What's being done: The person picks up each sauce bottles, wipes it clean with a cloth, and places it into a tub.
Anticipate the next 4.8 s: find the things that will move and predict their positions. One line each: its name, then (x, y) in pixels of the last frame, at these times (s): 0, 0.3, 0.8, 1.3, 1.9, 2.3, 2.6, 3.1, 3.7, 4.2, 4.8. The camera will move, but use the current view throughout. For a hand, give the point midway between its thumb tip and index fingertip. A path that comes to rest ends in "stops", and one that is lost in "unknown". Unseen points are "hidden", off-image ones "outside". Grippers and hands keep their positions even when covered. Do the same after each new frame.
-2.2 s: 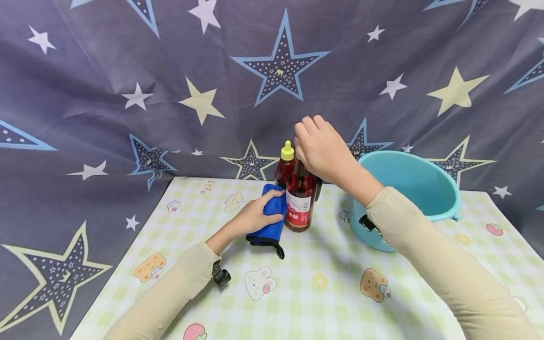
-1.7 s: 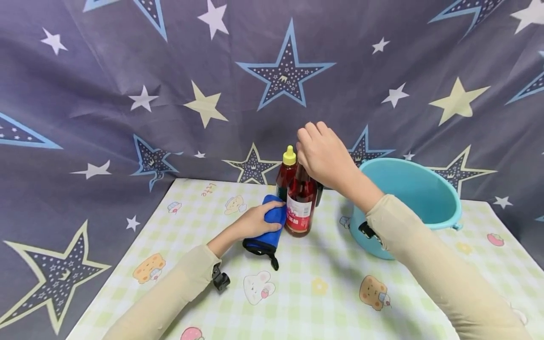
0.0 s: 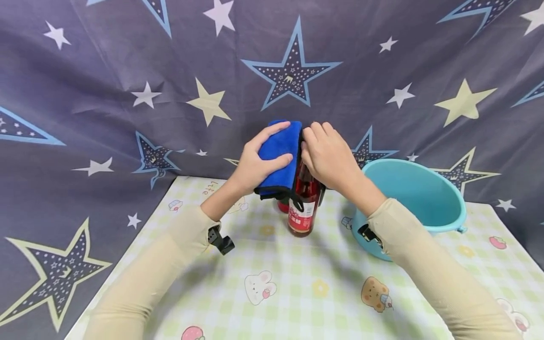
folded blue cloth: (279, 161) (285, 168) (284, 179) (283, 184) (282, 186) (284, 177) (288, 181) (284, 188) (276, 202) (275, 211) (276, 216)
left hand: (283, 139) (288, 146) (289, 161) (289, 167) (286, 168) (283, 157) (287, 161) (286, 170) (282, 187) (281, 195) (281, 198)

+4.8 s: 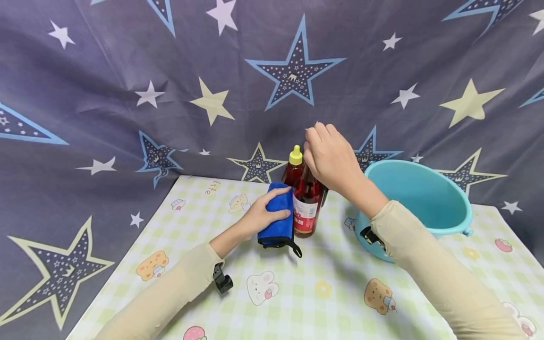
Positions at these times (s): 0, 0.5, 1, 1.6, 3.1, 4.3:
folded blue cloth: (278, 215) (276, 216) (274, 205) (282, 207) (292, 186) (287, 194)
left hand: (284, 198) (282, 201) (278, 184) (284, 190) (295, 172) (293, 180)

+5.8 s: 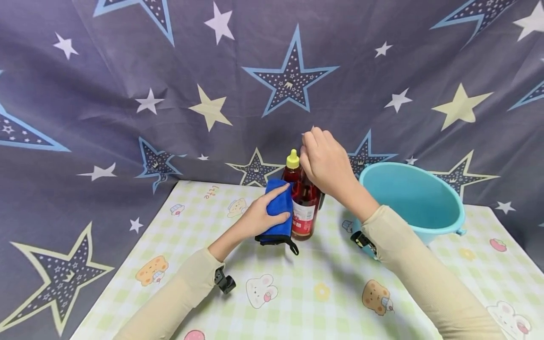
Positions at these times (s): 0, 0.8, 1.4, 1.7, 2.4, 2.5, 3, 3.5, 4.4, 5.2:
folded blue cloth: (277, 212) (276, 218) (277, 221) (277, 224) (278, 231) (277, 231) (271, 223) (277, 186) (286, 186) (268, 199)
left hand: (283, 199) (282, 205) (283, 207) (283, 211) (283, 218) (283, 217) (278, 207) (280, 168) (292, 171) (275, 185)

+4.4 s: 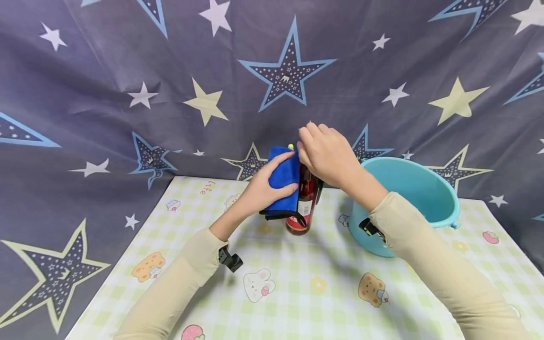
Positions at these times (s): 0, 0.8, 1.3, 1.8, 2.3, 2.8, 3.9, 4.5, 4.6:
folded blue cloth: (282, 182) (264, 195) (259, 195) (269, 184) (280, 169) (283, 177) (273, 197) (272, 201) (272, 201)
left hand: (289, 167) (271, 181) (265, 178) (274, 167) (284, 150) (289, 161) (282, 183) (278, 184) (277, 183)

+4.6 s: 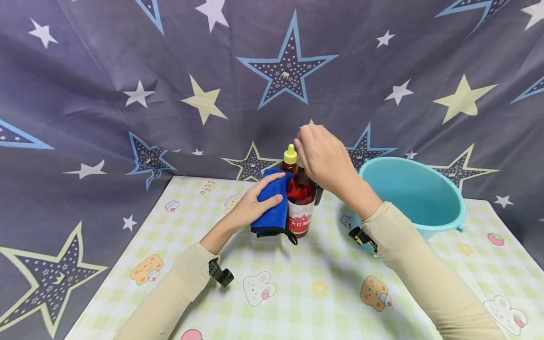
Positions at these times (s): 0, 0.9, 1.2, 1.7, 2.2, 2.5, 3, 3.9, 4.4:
folded blue cloth: (272, 202) (271, 197) (271, 201) (271, 206) (271, 211) (270, 212) (269, 217) stops
left hand: (277, 183) (277, 183) (278, 186) (277, 190) (277, 195) (277, 198) (277, 202) (277, 201) (277, 207)

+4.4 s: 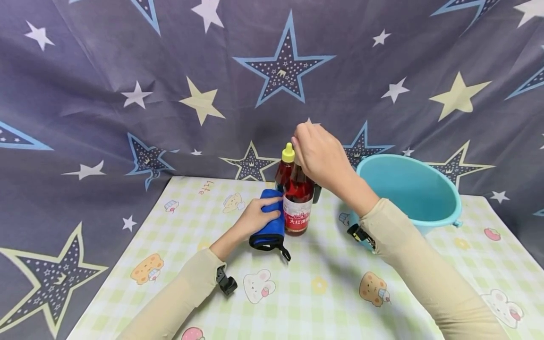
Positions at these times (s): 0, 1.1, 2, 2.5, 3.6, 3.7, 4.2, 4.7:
folded blue cloth: (269, 219) (257, 193) (277, 185) (272, 194) (269, 217) (269, 219) (256, 221) (247, 217)
left hand: (275, 205) (266, 175) (283, 167) (279, 180) (275, 203) (275, 206) (263, 203) (254, 196)

